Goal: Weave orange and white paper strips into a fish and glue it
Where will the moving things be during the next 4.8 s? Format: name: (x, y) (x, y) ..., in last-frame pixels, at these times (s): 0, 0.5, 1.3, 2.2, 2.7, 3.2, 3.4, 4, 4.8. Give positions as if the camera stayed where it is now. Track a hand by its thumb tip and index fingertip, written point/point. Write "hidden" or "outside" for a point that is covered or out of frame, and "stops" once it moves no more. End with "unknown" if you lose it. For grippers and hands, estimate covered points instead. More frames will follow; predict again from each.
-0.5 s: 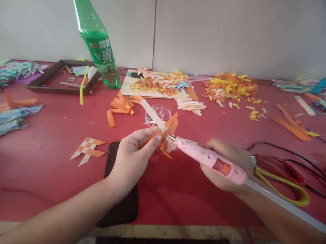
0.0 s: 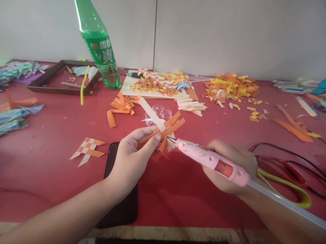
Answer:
pink hot glue gun: (210, 160) (210, 160) (184, 143) stops
orange and white paper weave with untrimmed strips: (165, 134) (164, 134) (181, 155) (185, 167) (183, 165) (183, 166) (184, 167) (186, 169) (186, 179)
left hand: (160, 134)/(159, 129) (158, 133)/(156, 128) (178, 152)/(176, 148) (184, 159)/(185, 157) (181, 157)/(184, 156) (183, 158)/(184, 157) (185, 159)/(183, 159) (185, 161)/(174, 159) (193, 185)/(182, 169)
right hand: (204, 156)/(212, 162) (205, 156)/(213, 162) (215, 146)/(207, 142) (197, 169)/(190, 170) (197, 166)/(189, 168) (199, 167)/(190, 169) (199, 167)/(189, 168) (199, 158)/(189, 154) (195, 173)/(198, 179)

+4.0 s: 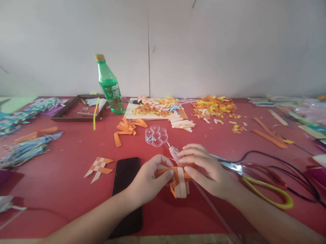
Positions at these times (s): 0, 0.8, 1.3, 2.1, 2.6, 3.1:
orange and white paper weave with untrimmed strips: (179, 177) (180, 186) (181, 190) (175, 187) (176, 190) (177, 187)
left hand: (178, 170)/(170, 170) (185, 189)/(177, 178) (187, 196)/(182, 181) (183, 195)/(178, 185) (178, 197)/(175, 189) (180, 186)/(173, 180)
right hand: (188, 167)/(180, 164) (186, 179)/(188, 184) (189, 182)/(193, 189) (186, 184)/(191, 189) (184, 187)/(188, 189) (183, 178)/(186, 183)

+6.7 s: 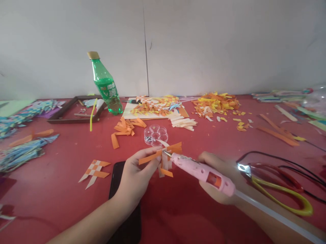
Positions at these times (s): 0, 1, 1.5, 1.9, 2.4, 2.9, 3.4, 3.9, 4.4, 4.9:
pink hot glue gun: hidden (202, 172) (200, 170) (200, 172) (201, 174) (202, 177) (203, 178) (203, 176) (190, 153) (183, 146)
orange and white paper weave with untrimmed strips: (164, 158) (163, 159) (162, 157) (159, 149) (161, 148) (161, 150) (162, 150) (161, 149) (158, 146) (171, 159)
left hand: (161, 155)/(162, 151) (161, 154)/(160, 149) (160, 154)/(159, 150) (155, 148)/(149, 149) (160, 154)/(154, 149) (159, 155)/(155, 152) (160, 155)/(155, 152) (159, 156)/(155, 151) (155, 151)/(148, 148) (169, 165)/(165, 159)

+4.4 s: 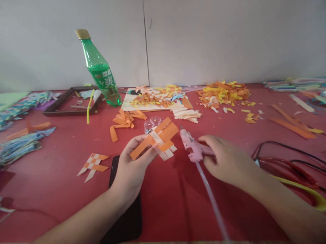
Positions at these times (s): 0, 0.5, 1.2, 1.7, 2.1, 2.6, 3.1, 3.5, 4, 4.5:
pink hot glue gun: (194, 146) (187, 139) stops
orange and white paper weave with untrimmed strips: (159, 139) (174, 153) (177, 157) (178, 160) (176, 162) (179, 155) (182, 166) (184, 172) (182, 174) (179, 163)
left hand: (156, 144)/(149, 141) (171, 160)/(167, 153) (178, 164)/(169, 155) (182, 167)/(171, 153) (181, 167)/(165, 153) (167, 152)/(169, 150) (175, 158)/(174, 162) (181, 165)/(181, 168) (180, 168)/(175, 176) (184, 167)/(185, 169)
right hand: (209, 153)/(201, 143) (193, 174)/(195, 164) (197, 157)/(204, 166) (199, 162)/(211, 172) (198, 161)/(209, 154) (200, 151)/(211, 146) (204, 167)/(200, 152) (195, 160)/(199, 163) (195, 163)/(199, 159) (194, 155)/(197, 141)

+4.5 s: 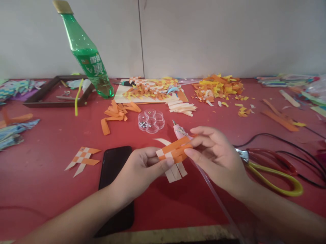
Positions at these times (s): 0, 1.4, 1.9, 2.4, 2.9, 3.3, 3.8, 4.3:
pink hot glue gun: (181, 134) (181, 134) (181, 134) (181, 134) (212, 139) (203, 158) stops
orange and white paper weave with untrimmed strips: (172, 155) (174, 156) (177, 159) (148, 132) (153, 133) (158, 138) (159, 140) (160, 141)
left hand: (177, 159)/(178, 161) (177, 156)/(180, 167) (179, 161)/(173, 166) (145, 131)/(146, 138) (150, 135)/(154, 139) (155, 140)/(157, 142) (156, 143)/(160, 147) (157, 143)/(160, 146)
right hand: (187, 147)/(190, 133) (190, 171)/(182, 168) (189, 156)/(193, 141) (209, 146)/(193, 135) (203, 145)/(198, 135) (198, 156)/(191, 151) (200, 155)/(197, 154) (199, 155)/(201, 156)

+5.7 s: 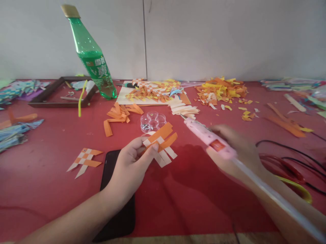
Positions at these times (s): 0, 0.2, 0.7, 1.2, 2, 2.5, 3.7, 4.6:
pink hot glue gun: (209, 138) (193, 140) (189, 137) stops
orange and white paper weave with untrimmed strips: (160, 142) (164, 145) (183, 180) (182, 180) (177, 168) (176, 166) (180, 158) (181, 160)
left hand: (157, 142)/(157, 147) (159, 145)/(160, 147) (184, 179)/(187, 177) (182, 179)/(184, 186) (176, 164)/(181, 171) (175, 162)/(179, 169) (175, 161)/(165, 145) (178, 165)/(168, 148)
right hand: (207, 145)/(205, 135) (212, 143)/(201, 133) (190, 164)/(191, 170) (192, 171)/(189, 173) (190, 173)/(182, 173) (205, 183)/(182, 176) (194, 163)/(193, 165) (194, 161)/(198, 167)

